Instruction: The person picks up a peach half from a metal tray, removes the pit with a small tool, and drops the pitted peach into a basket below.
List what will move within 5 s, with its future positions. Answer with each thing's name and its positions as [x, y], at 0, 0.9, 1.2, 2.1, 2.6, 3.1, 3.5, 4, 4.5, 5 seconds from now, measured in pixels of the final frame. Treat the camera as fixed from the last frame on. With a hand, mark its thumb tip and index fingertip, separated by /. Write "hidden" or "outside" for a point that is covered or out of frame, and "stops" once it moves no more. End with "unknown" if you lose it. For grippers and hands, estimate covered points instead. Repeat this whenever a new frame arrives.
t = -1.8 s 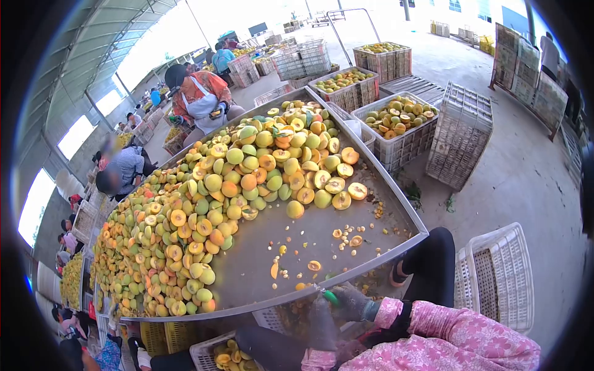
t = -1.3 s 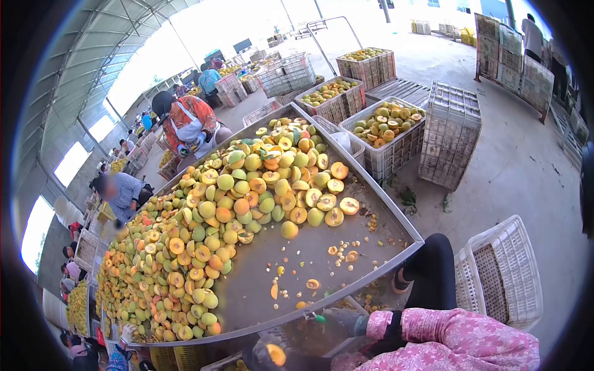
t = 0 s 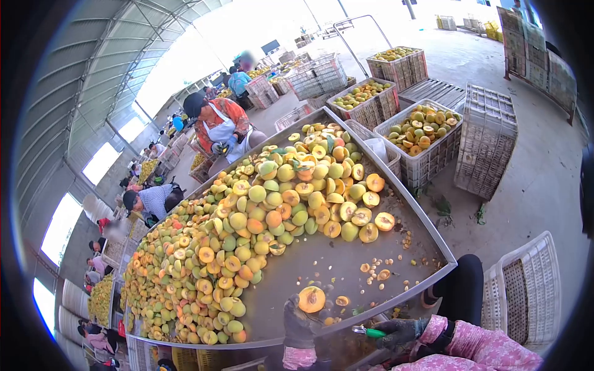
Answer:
green-handled pitting tool: [372, 332] [354, 322] [358, 334] [349, 347] [354, 343] [362, 347] [360, 354] [354, 353] [358, 354] [360, 356]
yellow peach half: [311, 300] [345, 334] [332, 340] [335, 349] [338, 347] [348, 349] [348, 351] [342, 349] [345, 350] [348, 354]
left hand: [291, 294]/[316, 284] [353, 332]/[345, 321] [324, 334]/[332, 322] [330, 343]/[336, 330] [345, 342]/[340, 333] [342, 340]/[353, 336] [340, 341]/[359, 338] [330, 341]/[343, 335] [337, 342]/[352, 338] [351, 346]/[357, 338]
right hand: [378, 341]/[367, 336] [353, 333]/[346, 323] [361, 343]/[351, 328] [364, 366]/[350, 330] [362, 357]/[352, 348] [369, 357]/[368, 351] [367, 367]/[370, 365] [357, 363]/[357, 366] [356, 368]/[353, 361] [356, 365]/[353, 361]

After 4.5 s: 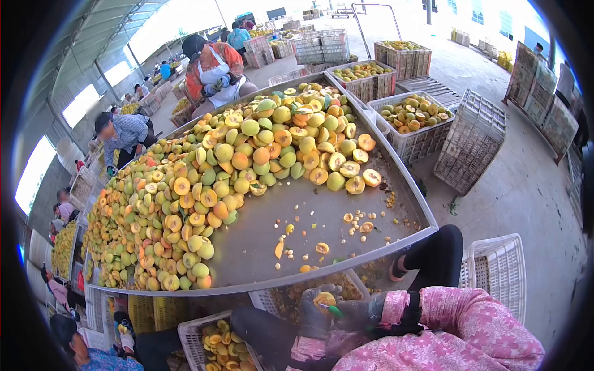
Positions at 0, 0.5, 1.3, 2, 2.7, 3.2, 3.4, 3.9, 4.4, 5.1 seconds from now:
green-handled pitting tool: [334, 310] [339, 310] [335, 306] [330, 307] [327, 303] [333, 290] [341, 290] [343, 285] [334, 299] [350, 287]
yellow peach half: [324, 301] [326, 306] [320, 293] [317, 293] [315, 288] [326, 294] [335, 287] [337, 323] hidden hidden
yellow peach half: [355, 185] [355, 185] [355, 185] [355, 185] [355, 185] [355, 185] [355, 185] [355, 185] [355, 185] [369, 184]
left hand: [317, 290]/[332, 288] [331, 296]/[337, 289] [312, 293]/[309, 283] [296, 283]/[308, 274] [308, 279]/[318, 274] [317, 290]/[317, 279] [331, 292]/[326, 280] [326, 306]/[326, 305] [209, 306]/[215, 309] [374, 181]/[361, 173]
right hand: [333, 324]/[328, 318] [336, 319]/[330, 316] [332, 317]/[330, 317] [330, 319]/[328, 321] [324, 314]/[326, 315] [327, 301]/[321, 292] [333, 303]/[328, 296] [335, 295]/[341, 286] [342, 310]/[338, 300] [360, 294]/[352, 287]

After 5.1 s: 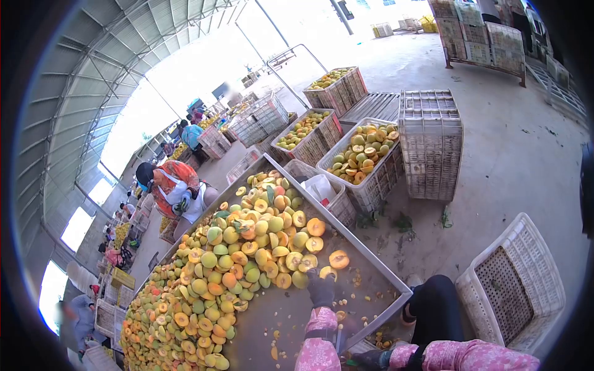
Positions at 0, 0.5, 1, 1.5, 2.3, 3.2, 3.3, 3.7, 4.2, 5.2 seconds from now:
green-handled pitting tool: [349, 363] [349, 365] outside outside outside outside outside outside [349, 368] [348, 370]
yellow peach half: [328, 275] [279, 354] outside outside outside outside outside outside outside outside
left hand: [331, 270]/[317, 266] [260, 349]/[272, 337] outside/[287, 369] outside/[300, 370] [298, 368]/[315, 360] outside/[320, 365] outside/[318, 363] outside/[312, 361] outside outside
right hand: [360, 367]/[352, 361] outside/[342, 367] outside/[309, 364] outside/[326, 366] outside outside outside outside [347, 368]/[342, 357] outside

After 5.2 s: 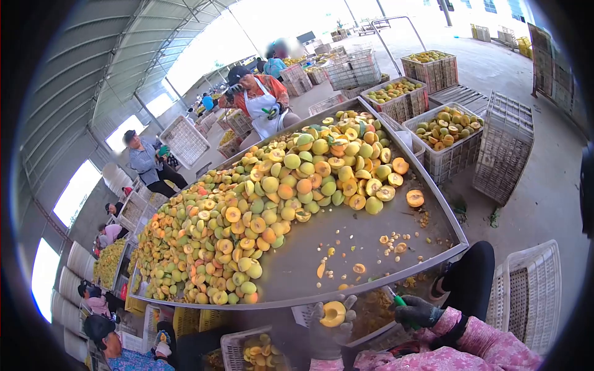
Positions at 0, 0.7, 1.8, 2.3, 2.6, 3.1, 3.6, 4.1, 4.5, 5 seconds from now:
green-handled pitting tool: [398, 301] [390, 300] [389, 294] [369, 290] [366, 292] [362, 299] [361, 306] [357, 305] [359, 306] [369, 301]
yellow-orange peach half: [357, 202] [357, 202] [332, 253] [349, 284] [348, 285] [348, 291] [345, 293] [343, 292] [347, 297] [325, 300]
left hand: [318, 305]/[341, 296] [262, 277]/[263, 278] [317, 240]/[332, 236] [329, 270]/[352, 263] [330, 272]/[353, 265] [352, 282]/[350, 276] [353, 284]/[348, 279] [333, 281]/[343, 277] [330, 288]/[345, 281] [312, 292]/[319, 282]
right hand: [397, 309]/[392, 307] [395, 308]/[395, 308] [391, 300]/[382, 290] [372, 300]/[361, 286] [368, 296]/[362, 273] [368, 310]/[364, 290] [364, 311]/[357, 307] [356, 317]/[354, 318] [360, 315]/[354, 315] [368, 313]/[364, 308]

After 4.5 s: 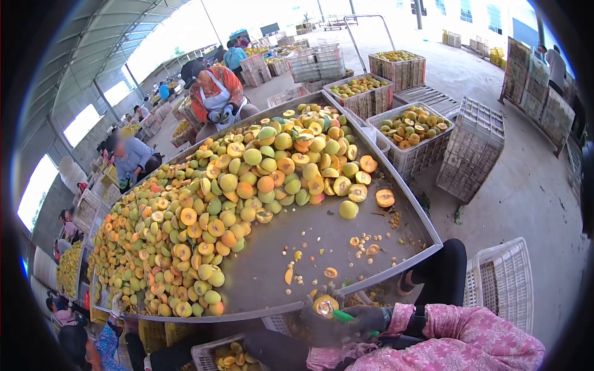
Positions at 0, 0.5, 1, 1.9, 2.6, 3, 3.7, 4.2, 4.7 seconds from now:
green-handled pitting tool: [343, 316] [350, 309] [353, 310] [386, 295] [355, 287] [349, 290] [342, 300] [341, 305] [345, 308]
yellow-orange peach half: [325, 306] [303, 313] [264, 341] hidden hidden hidden hidden hidden hidden
yellow-green peach half: [348, 210] [348, 210] [348, 210] [355, 204] [334, 282] [339, 287] [335, 293] stops
left hand: [306, 298]/[321, 289] [289, 306]/[293, 293] [250, 331]/[261, 326] [363, 204]/[350, 197] [322, 268]/[337, 260] [328, 278]/[340, 265] [338, 284]/[337, 278] [345, 292]/[335, 284] [335, 288]/[336, 281]
right hand: [345, 327]/[338, 326] [351, 322]/[344, 316] [352, 321]/[349, 317] [390, 300]/[381, 293] [362, 297]/[353, 285] [354, 297]/[347, 285] [343, 300]/[338, 291] [339, 307]/[337, 302] [344, 318]/[338, 316]

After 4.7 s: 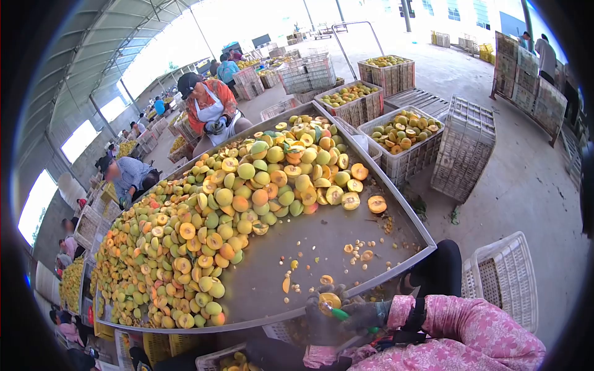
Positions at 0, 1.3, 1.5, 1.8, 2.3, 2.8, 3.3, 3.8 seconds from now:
green-handled pitting tool: [340, 313] [335, 325] [334, 329] [331, 333] [340, 337] [381, 306] [389, 296] [363, 272]
yellow-green peach half: [329, 302] [317, 327] [316, 330] [317, 331] hidden hidden hidden hidden
orange peach half: [377, 204] [377, 204] [377, 204] [377, 204] [377, 204] [377, 204] [370, 215] [340, 287]
left hand: [328, 294]/[330, 288] [316, 316]/[320, 306] [303, 315]/[318, 305] [305, 315]/[320, 309] [223, 344]/[227, 338] [357, 205]/[352, 199] [370, 209]/[368, 209] [348, 284]/[340, 278]
right hand: [340, 322]/[334, 321] [337, 335]/[334, 325] [337, 337]/[334, 328] [335, 341]/[327, 337] [347, 340]/[345, 337] [387, 309]/[380, 306] [395, 297]/[385, 290] [357, 288]/[356, 271]

